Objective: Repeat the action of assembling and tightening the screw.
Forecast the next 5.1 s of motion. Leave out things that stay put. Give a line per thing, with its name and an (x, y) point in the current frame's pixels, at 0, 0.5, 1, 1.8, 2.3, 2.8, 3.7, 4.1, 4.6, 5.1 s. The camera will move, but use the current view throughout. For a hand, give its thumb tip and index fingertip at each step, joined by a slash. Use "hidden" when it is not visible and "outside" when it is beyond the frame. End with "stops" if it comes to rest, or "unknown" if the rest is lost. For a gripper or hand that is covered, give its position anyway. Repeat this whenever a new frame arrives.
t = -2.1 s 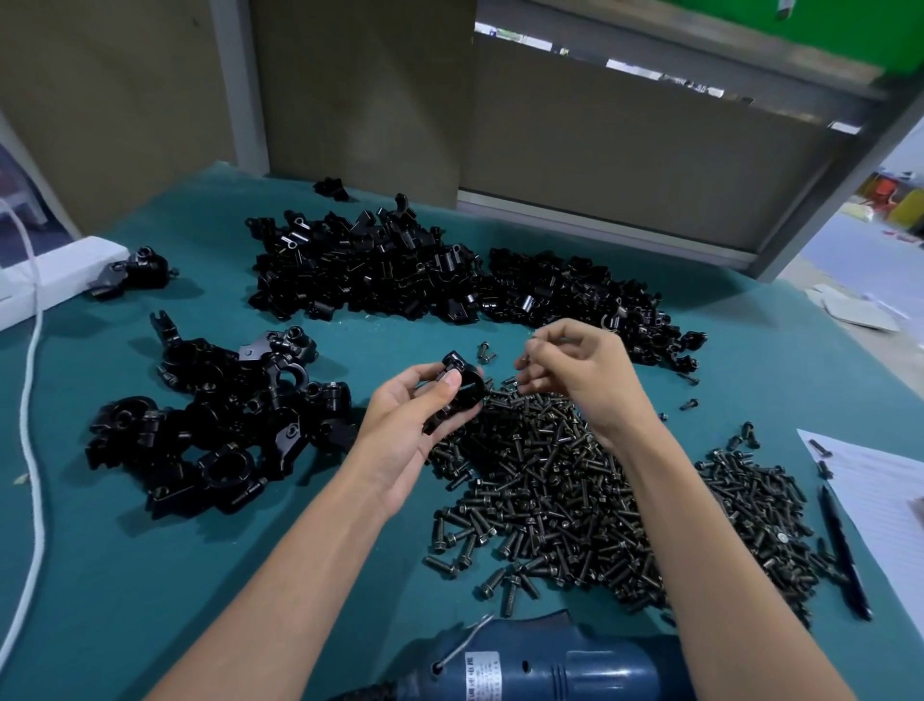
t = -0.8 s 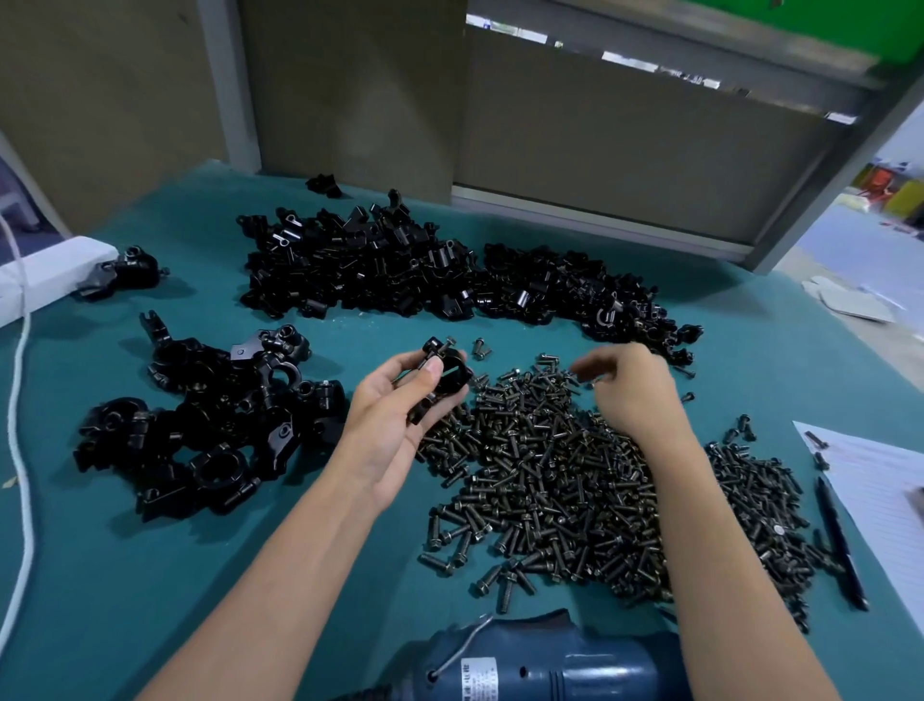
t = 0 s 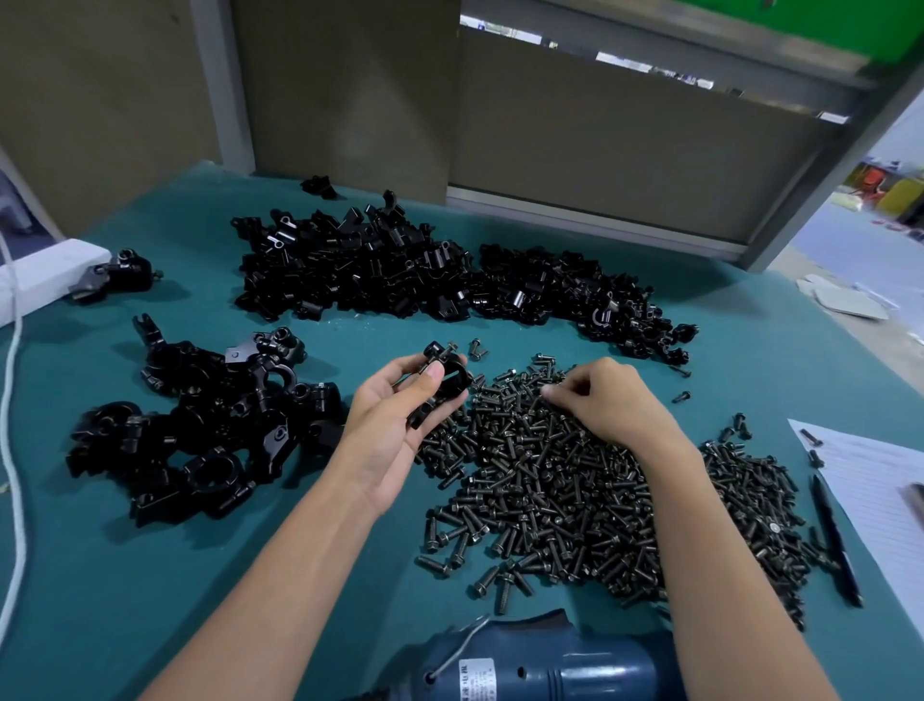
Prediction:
blue electric screwdriver: (606, 671) (606, 671) (606, 671) (606, 671) (686, 480) (755, 317) (675, 279) (686, 278) (678, 281) (666, 284)
black metal clamp: (445, 377) (445, 378) (450, 380) (428, 376) (435, 385) (436, 388) (449, 396) (451, 404) stops
metal screw: (450, 348) (450, 349) (450, 349) (420, 342) (435, 363) (434, 368) (447, 374) (457, 383) hidden hidden
metal screw: hidden (548, 357) (480, 365) (455, 356) (468, 384) (473, 382) hidden hidden hidden hidden
left hand: (437, 369)/(441, 363) (437, 368)/(441, 361) (435, 364)/(448, 359) (416, 361)/(436, 356) (459, 398)/(447, 363) (463, 401)/(457, 358) (470, 409)/(470, 369) (475, 426)/(480, 387) stops
right hand: (542, 391)/(556, 408) (563, 354)/(540, 355) (477, 361)/(488, 356) (500, 672)/(481, 622) unknown

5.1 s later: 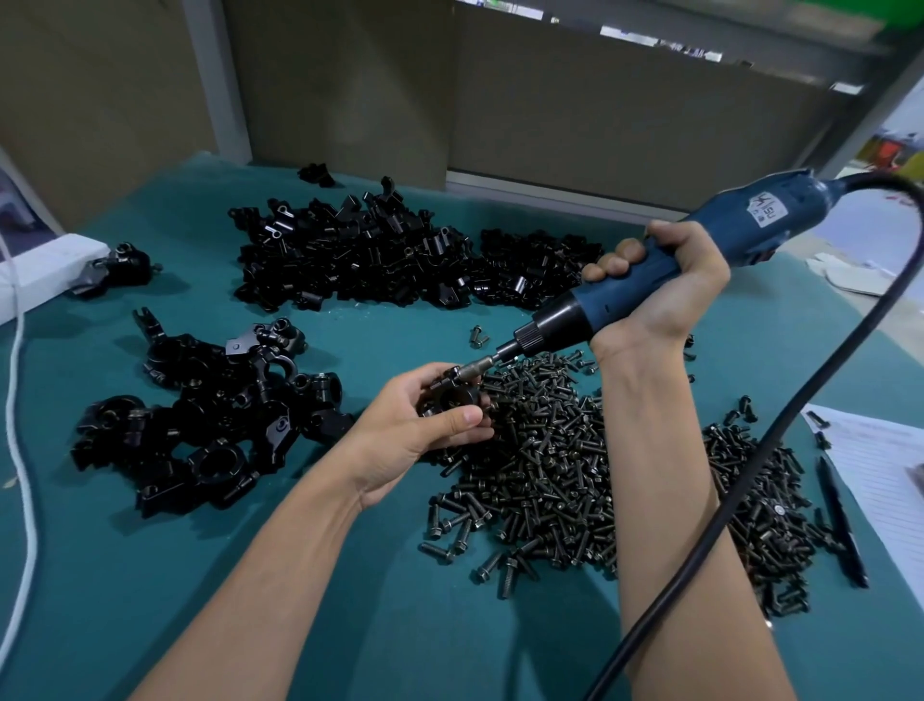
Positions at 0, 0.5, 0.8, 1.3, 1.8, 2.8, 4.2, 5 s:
blue electric screwdriver: (668, 267) (665, 269) (669, 265) (745, 244) (701, 259) (702, 253) hidden hidden
black metal clamp: (452, 399) (451, 398) (456, 404) (429, 378) (422, 362) (430, 374) (456, 397) hidden
metal screw: hidden hidden hidden (469, 378) (455, 363) hidden hidden hidden
left hand: (479, 416)/(482, 381) (479, 416)/(483, 379) (484, 415)/(491, 391) (445, 388)/(457, 364) (450, 392)/(448, 343) (461, 404)/(462, 357) (489, 434)/(486, 392) unknown
right hand: (636, 229)/(648, 250) (634, 230)/(646, 251) (634, 229)/(646, 242) (724, 203)/(698, 180) (670, 229)/(666, 219) (650, 237)/(648, 225) (719, 254)/(666, 199) unknown

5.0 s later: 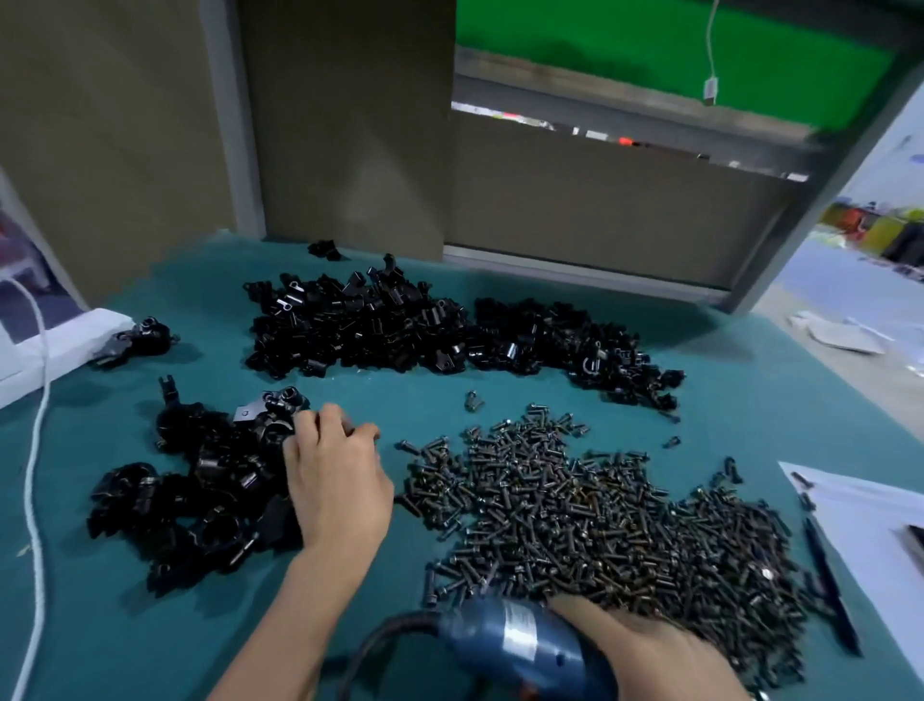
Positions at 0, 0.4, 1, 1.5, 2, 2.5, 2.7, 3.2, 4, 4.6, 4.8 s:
black metal clamp: hidden hidden hidden hidden (413, 453) (424, 450) (424, 443) (438, 443) (454, 449) stops
small black clamp cap: hidden hidden hidden hidden hidden hidden (622, 396) (624, 392) (473, 425) (467, 427) (465, 428)

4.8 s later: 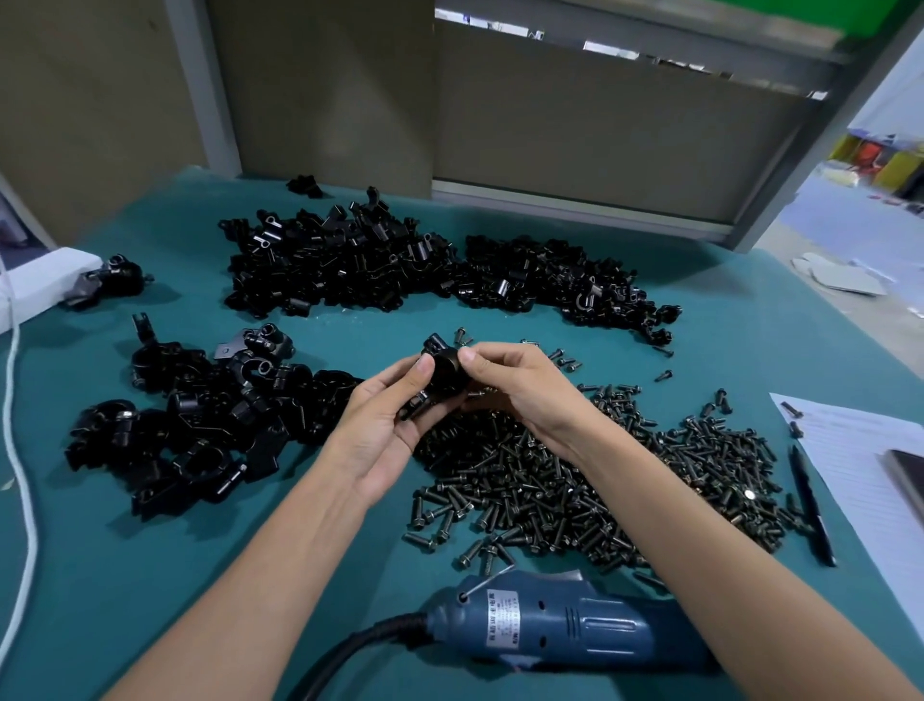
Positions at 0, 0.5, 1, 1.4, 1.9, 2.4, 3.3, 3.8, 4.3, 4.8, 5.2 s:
metal screw: hidden hidden hidden hidden (442, 357) (444, 347) (426, 341) (428, 342) (439, 347) (439, 351) (423, 347)
metal screw: hidden hidden hidden hidden hidden hidden (547, 363) (560, 326) (472, 360) (469, 373) (453, 366)
left hand: (429, 360)/(447, 354) (421, 359)/(434, 354) (430, 364)/(433, 360) (432, 365)/(435, 363) (438, 373)/(436, 370) (434, 364)/(434, 357) (421, 362)/(424, 357) (422, 362)/(427, 358) (431, 364)/(443, 355) (431, 366)/(453, 367) (431, 370)/(424, 356)
right hand: (459, 354)/(441, 369) (583, 355)/(563, 355) (539, 391)/(536, 387) (542, 390)/(533, 388) (459, 351)/(445, 353) (493, 330)/(453, 304) (542, 372)/(546, 376) (559, 338)/(546, 330) (488, 355)/(469, 338) (476, 374)/(452, 347) (507, 650)/(504, 515)

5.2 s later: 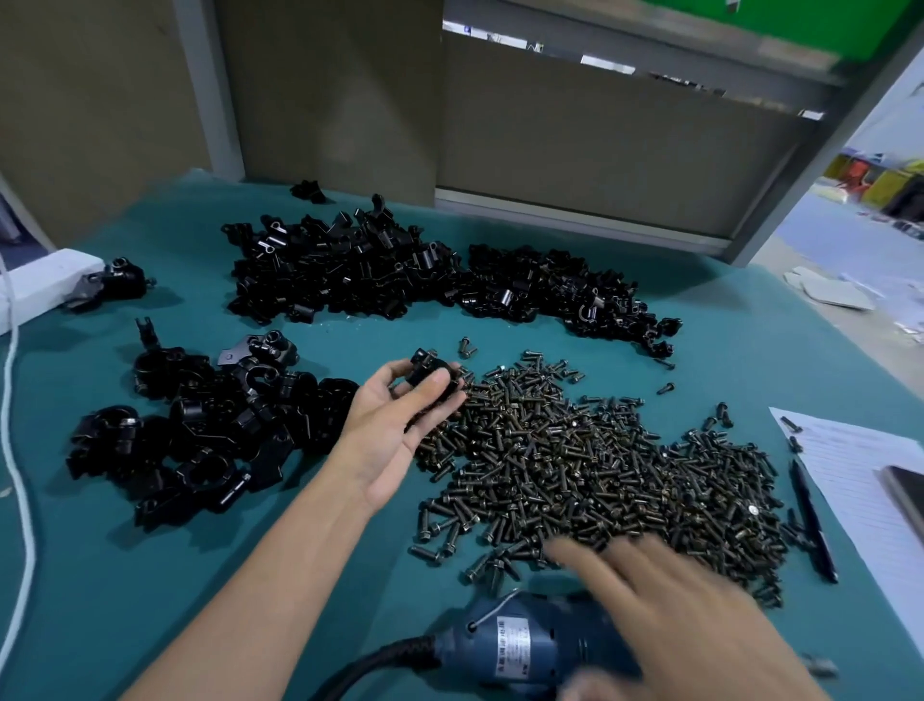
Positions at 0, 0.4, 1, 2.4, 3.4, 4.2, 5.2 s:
blue electric screwdriver: (606, 648) (646, 622) (715, 291) (640, 287) (636, 273) (703, 253) (668, 258)
black metal clamp: (430, 380) (425, 380) (434, 394) (429, 398) (437, 398) (440, 387) (430, 392)
small black clamp cap: (439, 369) (433, 371) (445, 384) (439, 388) (447, 389) (450, 376) (443, 383)
left hand: (441, 378)/(432, 364) (454, 395)/(437, 348) (471, 411)/(463, 358) (473, 429)/(467, 366) (469, 426)/(463, 367) (458, 414)/(460, 374) (460, 421)/(452, 376)
right hand: (519, 665)/(514, 526) (603, 610)/(588, 524) (672, 245)/(697, 248) (614, 245)/(622, 269) (610, 239)/(620, 260) (689, 229)/(666, 200) (642, 241)/(633, 227)

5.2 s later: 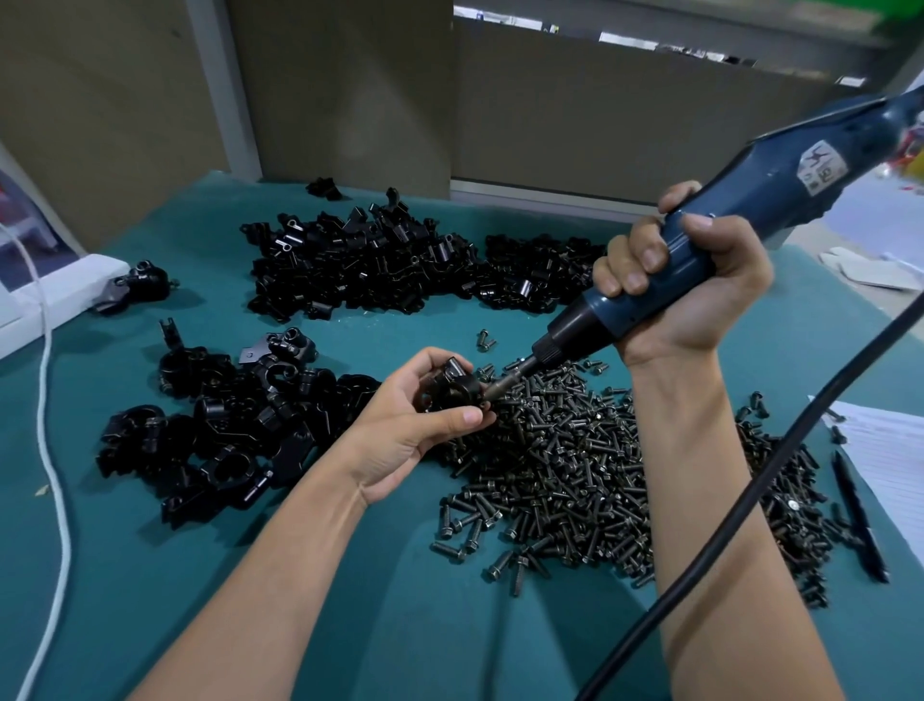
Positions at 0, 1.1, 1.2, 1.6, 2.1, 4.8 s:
blue electric screwdriver: (700, 241) (690, 246) (696, 242) (694, 247) (731, 252) hidden
black metal clamp: (449, 389) (452, 387) (450, 417) (484, 373) (474, 352) hidden
left hand: (481, 418)/(471, 372) (478, 413)/(483, 381) (482, 406)/(495, 394) (497, 422)/(526, 395) (432, 359)/(429, 310) unknown
right hand: (670, 224)/(660, 209) (669, 225)/(644, 210) (691, 217)/(659, 203) (647, 241)/(639, 209) (713, 231)/(689, 190) unknown

